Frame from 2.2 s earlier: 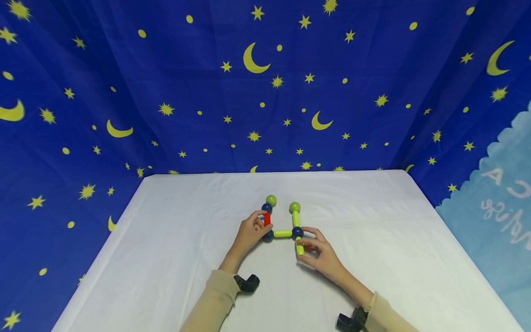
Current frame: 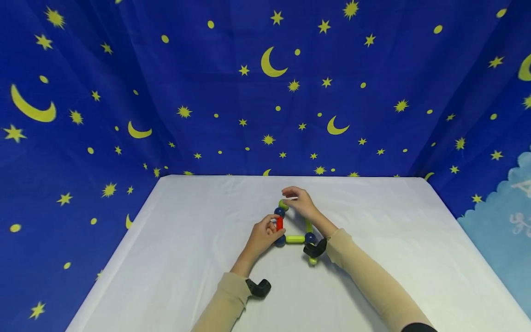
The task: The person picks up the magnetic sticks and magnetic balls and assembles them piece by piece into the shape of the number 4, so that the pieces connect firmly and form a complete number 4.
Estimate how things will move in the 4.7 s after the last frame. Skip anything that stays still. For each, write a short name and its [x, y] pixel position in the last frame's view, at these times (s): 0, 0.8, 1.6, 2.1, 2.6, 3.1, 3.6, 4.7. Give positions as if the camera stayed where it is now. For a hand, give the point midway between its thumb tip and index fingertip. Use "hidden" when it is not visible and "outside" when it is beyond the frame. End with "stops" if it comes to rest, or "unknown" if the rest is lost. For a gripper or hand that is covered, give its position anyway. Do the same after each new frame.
lime green magnetic ball: [284, 205] [284, 203] [289, 201] [299, 211] [307, 232] [314, 252] [316, 270] [315, 271]
right hand: [281, 196] [279, 202] [284, 200] [294, 210] [302, 230] [309, 253] [310, 271] [310, 269]

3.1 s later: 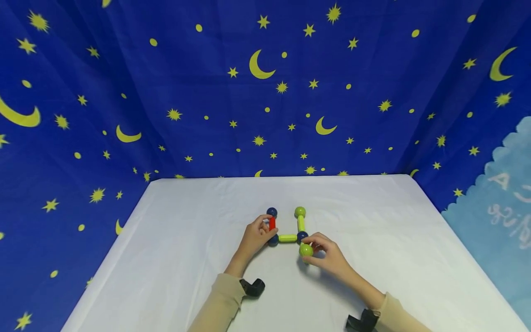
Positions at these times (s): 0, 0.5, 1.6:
lime green magnetic ball: [306, 250] [308, 267] [308, 268]
right hand: [301, 251] [303, 268] [303, 266]

